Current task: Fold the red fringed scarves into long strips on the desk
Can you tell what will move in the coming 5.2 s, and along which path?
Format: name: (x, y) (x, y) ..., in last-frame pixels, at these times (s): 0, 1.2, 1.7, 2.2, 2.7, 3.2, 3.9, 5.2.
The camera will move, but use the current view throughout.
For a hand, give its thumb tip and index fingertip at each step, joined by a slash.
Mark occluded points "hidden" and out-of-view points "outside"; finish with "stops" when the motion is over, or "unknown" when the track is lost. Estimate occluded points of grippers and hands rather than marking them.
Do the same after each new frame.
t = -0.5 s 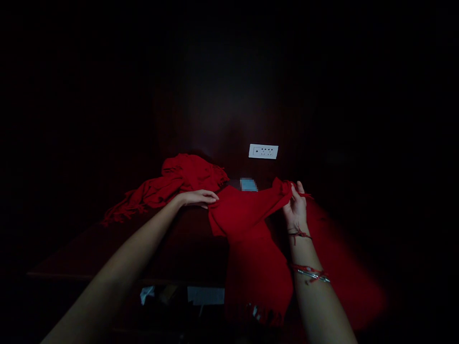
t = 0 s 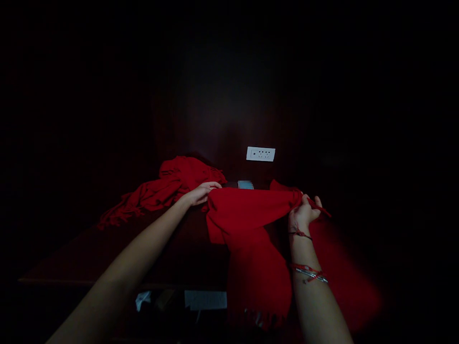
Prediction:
red fringed scarf: (250, 232) (245, 242) (246, 240) (243, 232) (230, 236) (230, 239) (222, 226) (215, 229)
left hand: (216, 194)/(220, 190) (209, 197)/(214, 200) (209, 203)/(210, 204) (218, 191)/(222, 184) (195, 196)/(197, 193) (203, 215)/(209, 217) (207, 211)/(209, 198) (208, 199)/(211, 195)
right hand: (303, 196)/(317, 197) (236, 227)/(230, 225) (261, 217)/(260, 205) (243, 181)/(240, 181) (227, 220)/(227, 204) (228, 247)/(228, 223) (225, 212)/(223, 205) (216, 203)/(212, 202)

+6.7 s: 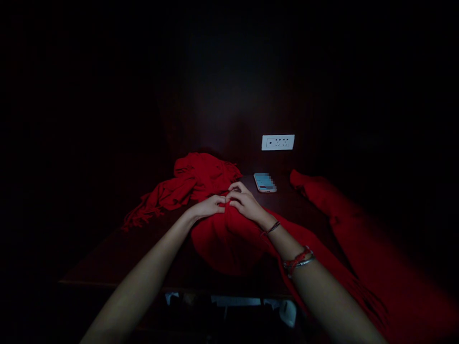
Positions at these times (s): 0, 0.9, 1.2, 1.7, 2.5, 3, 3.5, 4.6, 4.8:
red fringed scarf: (240, 234) (246, 232) (248, 232) (263, 233) (269, 239) (267, 236) (268, 237) stops
left hand: (228, 210)/(230, 210) (231, 204)/(235, 203) (227, 197)/(228, 194) (230, 200)/(229, 189) (265, 228)/(253, 217) (245, 210)/(244, 207) (251, 213)/(250, 207) (258, 220)/(255, 210) (245, 210)/(248, 201)
right hand: (231, 202)/(227, 203) (232, 198)/(230, 201) (231, 198)/(229, 200) (276, 236)/(263, 217) (261, 204)/(258, 203) (271, 227)/(265, 223) (266, 204)/(263, 205) (268, 207)/(264, 203) (266, 215)/(261, 217)

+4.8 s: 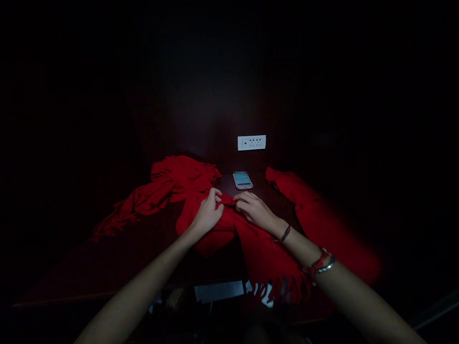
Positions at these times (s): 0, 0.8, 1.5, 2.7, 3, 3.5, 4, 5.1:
red fringed scarf: (240, 229) (233, 233) (231, 232) (244, 233) (248, 233) (257, 230) (262, 229) (266, 227)
left hand: (221, 205)/(223, 197) (210, 198)/(211, 198) (212, 204)/(214, 195) (233, 207)/(232, 199) (236, 208)/(237, 199) (243, 199)/(251, 196) (229, 197)/(234, 193) (242, 207)/(240, 207)
right hand: (239, 207)/(235, 210) (226, 210)/(223, 208) (223, 208)/(218, 203) (247, 203)/(246, 205) (260, 209)/(258, 212) (262, 205)/(258, 208) (266, 216)/(262, 204) (272, 210)/(268, 200)

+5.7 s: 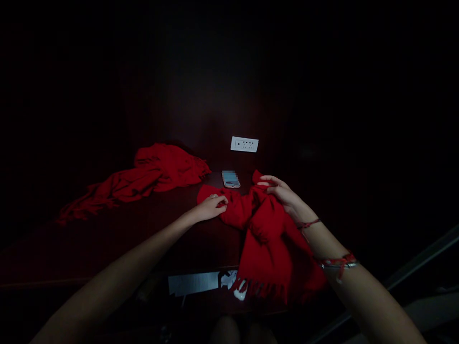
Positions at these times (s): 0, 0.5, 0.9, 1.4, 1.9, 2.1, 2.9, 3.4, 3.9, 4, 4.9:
red fringed scarf: (260, 219) (247, 219) (248, 233) (218, 228) (222, 228) (241, 212) (246, 213) (238, 204) (241, 207) stops
left hand: (225, 207)/(227, 207) (220, 198)/(221, 200) (209, 190)/(213, 193) (200, 186)/(202, 185) (207, 186)/(208, 187) (200, 183)/(201, 187) (218, 207)/(211, 205) (205, 197)/(209, 196) (210, 201)/(214, 195) (206, 197)/(212, 192) (204, 191)/(201, 193)
right hand: (266, 194)/(261, 179) (255, 191)/(248, 179) (268, 215)/(260, 200) (241, 211)/(237, 199) (236, 221)/(226, 210) (255, 202)/(245, 193) (231, 224)/(231, 208) (244, 222)/(232, 222) (241, 216)/(236, 210) (241, 217)/(237, 211) (244, 223)/(237, 224)

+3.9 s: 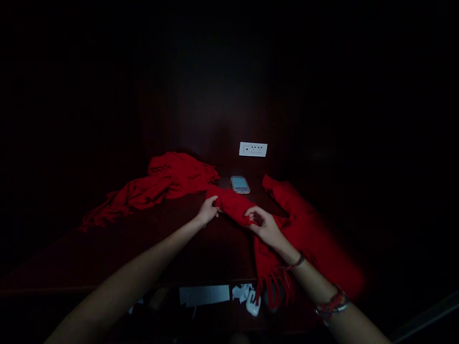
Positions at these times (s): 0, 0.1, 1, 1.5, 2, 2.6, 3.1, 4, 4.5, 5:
red fringed scarf: (251, 215) (250, 214) (249, 218) (246, 220) (248, 225) (247, 223) (238, 227) (243, 228) (239, 228) (245, 233)
left hand: (219, 208)/(223, 202) (215, 204)/(221, 199) (213, 198)/(210, 200) (226, 200)/(228, 191) (220, 207)/(223, 195) (240, 216)/(238, 217) (222, 226)/(221, 226) (226, 212)/(220, 212) (218, 216)/(216, 217) (230, 240)/(232, 239)
right hand: (251, 225)/(246, 219) (251, 226)/(247, 219) (255, 233)/(247, 234) (252, 215)/(252, 202) (261, 218)/(258, 209) (262, 224)/(254, 203) (246, 207)/(243, 203) (249, 207)/(249, 201) (251, 212)/(251, 207) (272, 231)/(266, 213)

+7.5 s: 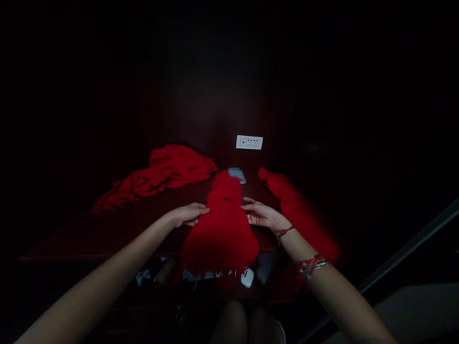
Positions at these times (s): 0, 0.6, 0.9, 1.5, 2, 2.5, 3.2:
red fringed scarf: (224, 221) (227, 222) (227, 219) (224, 222) (226, 222) (226, 223) (234, 223)
left hand: (216, 213)/(211, 214) (219, 219)/(219, 212) (217, 217)/(218, 211) (209, 214)/(206, 209) (217, 200)/(211, 196) (216, 197)/(213, 189) (214, 188)/(212, 188)
right hand: (242, 207)/(242, 198) (245, 212)/(248, 202) (255, 226)/(257, 208) (244, 216)/(244, 202) (238, 203)/(240, 194) (238, 193)/(236, 183) (234, 213)/(226, 211)

